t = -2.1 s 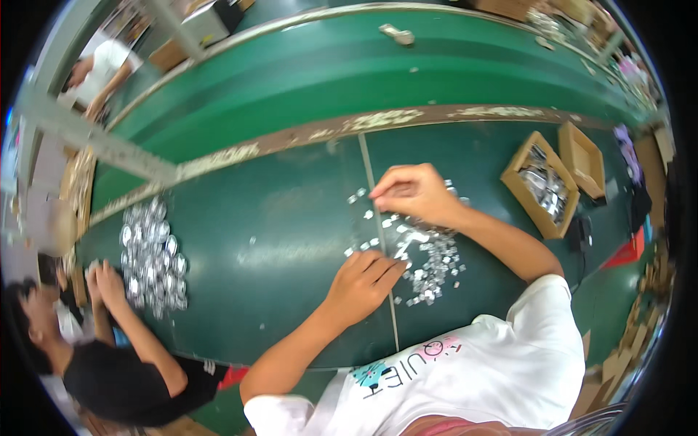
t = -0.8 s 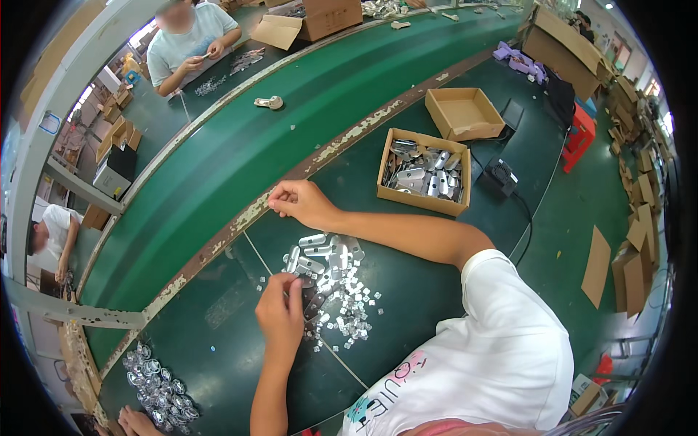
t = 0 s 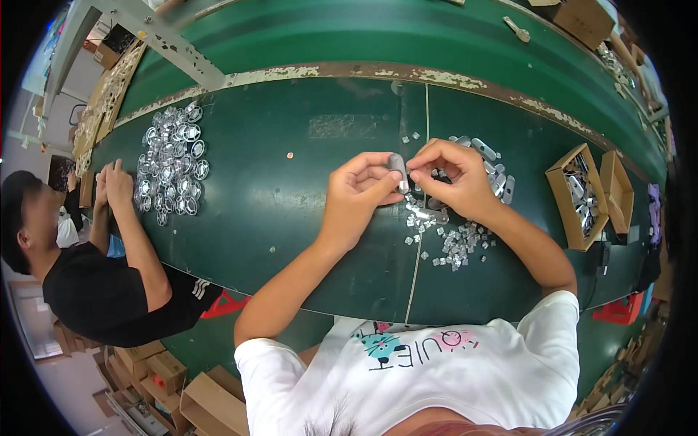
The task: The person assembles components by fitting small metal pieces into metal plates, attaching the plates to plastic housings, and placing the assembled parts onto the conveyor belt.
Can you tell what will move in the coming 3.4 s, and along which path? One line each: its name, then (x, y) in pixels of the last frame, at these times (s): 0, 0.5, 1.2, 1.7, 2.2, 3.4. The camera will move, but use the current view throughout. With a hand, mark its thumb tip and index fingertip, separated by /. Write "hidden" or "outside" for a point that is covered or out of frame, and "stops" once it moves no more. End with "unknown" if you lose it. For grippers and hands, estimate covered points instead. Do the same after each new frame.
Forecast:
oblong silver metal plate: (398, 172) (403, 180) (407, 178) (407, 187) (415, 170) (421, 170)
left hand: (395, 173)/(396, 159) (398, 182)/(404, 161) (406, 185)/(403, 169) (406, 187)/(404, 170) (410, 184)/(412, 165) (416, 181)/(410, 179)
right hand: (415, 178)/(412, 167) (418, 183)/(413, 172) (417, 185)/(413, 170) (414, 185)/(413, 169) (420, 179)/(411, 153) (427, 173)/(426, 162)

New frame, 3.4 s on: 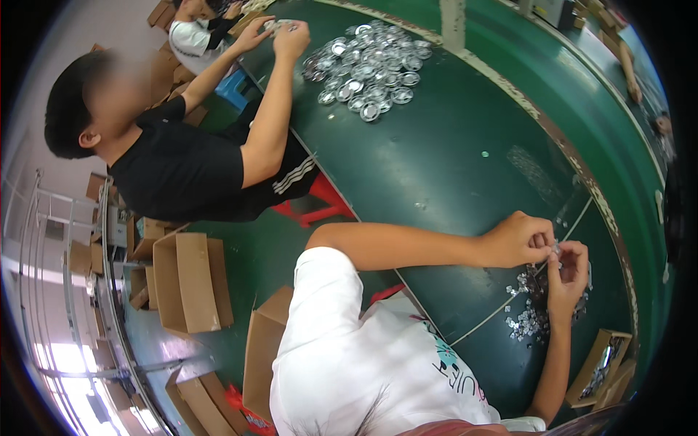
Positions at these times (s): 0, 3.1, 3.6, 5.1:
oblong silver metal plate: (555, 250) hidden (554, 236) (547, 227)
left hand: (550, 254)/(546, 248) (541, 255)/(541, 248) (552, 242)/(545, 237) (551, 225)/(548, 221)
right hand: (553, 255)/(561, 247) (643, 328)/(653, 311) (572, 229)/(581, 217) (563, 237)/(569, 234)

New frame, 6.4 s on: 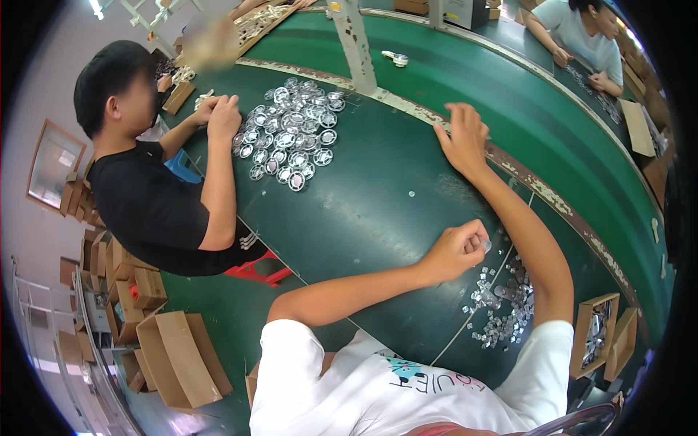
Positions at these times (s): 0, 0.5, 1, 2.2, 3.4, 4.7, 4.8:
oblong silver metal plate: (484, 246) (482, 236) (479, 226) hidden hidden hidden hidden
white plastic fan housing: (396, 58) (398, 61) (477, 110) (527, 254) (504, 252) stops
left hand: (486, 250)/(482, 245) (471, 221)/(469, 199) (484, 217)/(481, 218) (483, 254)/(490, 254) (489, 262)/(488, 246) (498, 273)/(486, 270) (499, 272)/(485, 272)
right hand: (439, 124)/(450, 105) (400, 79)/(396, 65) (496, 97)/(493, 101) (494, 240)/(493, 224) (502, 252)/(504, 236) (519, 236)/(520, 214) (517, 237)/(520, 215)

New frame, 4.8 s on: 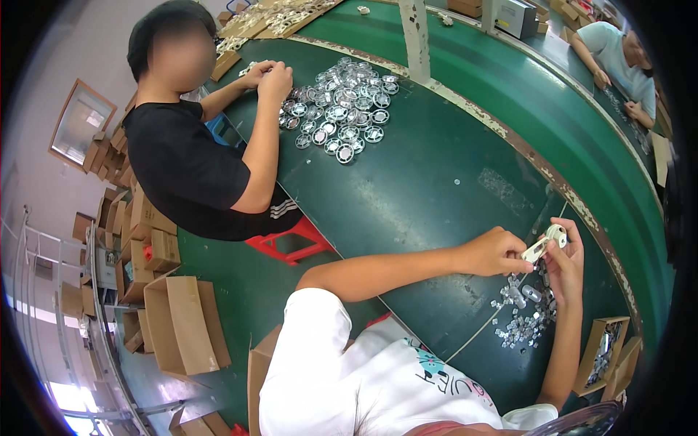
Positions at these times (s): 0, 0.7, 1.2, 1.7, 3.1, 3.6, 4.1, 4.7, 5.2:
white plastic fan housing: (544, 243) (532, 192) (543, 151) (611, 155) (653, 238) stops
left hand: (530, 270)/(516, 269) (525, 213)/(526, 202) (520, 200)/(505, 174) (522, 214)/(526, 211) unknown
right hand: (550, 239)/(555, 219) (533, 184)/(533, 166) (554, 146)/(556, 141) (590, 141)/(608, 138) unknown

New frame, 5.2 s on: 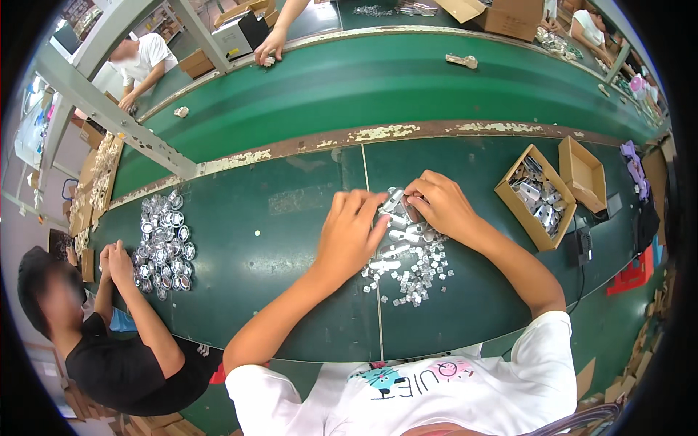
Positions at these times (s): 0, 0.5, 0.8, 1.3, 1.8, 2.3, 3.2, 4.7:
oblong silver metal plate: hidden hidden (323, 223) (306, 217) (320, 219) (330, 224) (331, 214) (308, 272)
small square metal piece: hidden hidden hidden (342, 248) (338, 209) (334, 220) (338, 207) hidden
left hand: (387, 219)/(385, 197) (368, 244)/(356, 232) (328, 232)/(316, 230) (306, 221)/(310, 217) (318, 223)/(319, 213) (331, 227)/(331, 211) (327, 223)/(325, 216) (307, 279)/(310, 277)
right hand: (414, 199)/(413, 193) (346, 224)/(344, 218) (344, 215)/(332, 210) (351, 250)/(348, 244) (342, 207)/(344, 205) (339, 216)/(338, 213) (342, 207)/(341, 205) (308, 135)/(307, 121)

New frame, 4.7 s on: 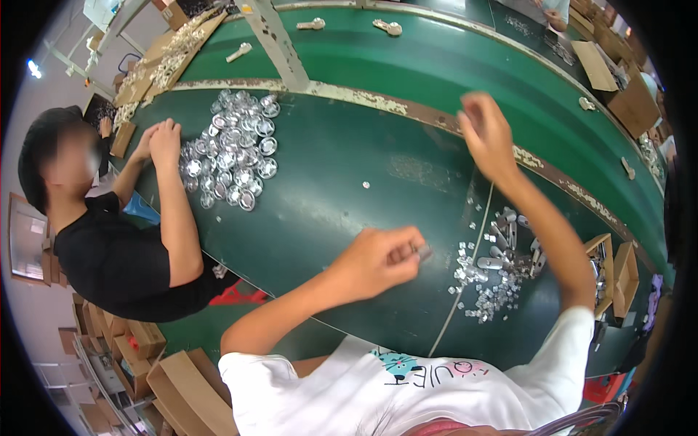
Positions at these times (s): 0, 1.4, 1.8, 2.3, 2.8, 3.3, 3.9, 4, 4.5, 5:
oblong silver metal plate: (418, 253) (403, 191) (477, 221) (473, 250) (471, 256) hidden hidden hidden hidden (470, 240)
white plastic fan housing: (387, 27) (482, 76) (516, 223) (529, 236) (507, 238) (503, 241) (506, 238) (503, 237) (510, 235) (555, 215)
left hand: (414, 259)/(416, 258) (405, 183)/(411, 186) (473, 219)/(479, 221) (468, 247)/(472, 242) (468, 246)/(476, 250) (472, 247)/(476, 247) (479, 259)/(476, 236) (472, 263)/(472, 235) (469, 231)/(481, 239) (466, 234)/(471, 240)
right hand: (463, 119)/(468, 104) (494, 64)/(491, 53) (507, 191)/(510, 171) (491, 212)/(498, 195) (474, 229)/(490, 209) (470, 231)/(487, 210) (483, 229)/(481, 218) (483, 229)/(481, 219) (492, 224)/(482, 213) (533, 203)/(530, 167)

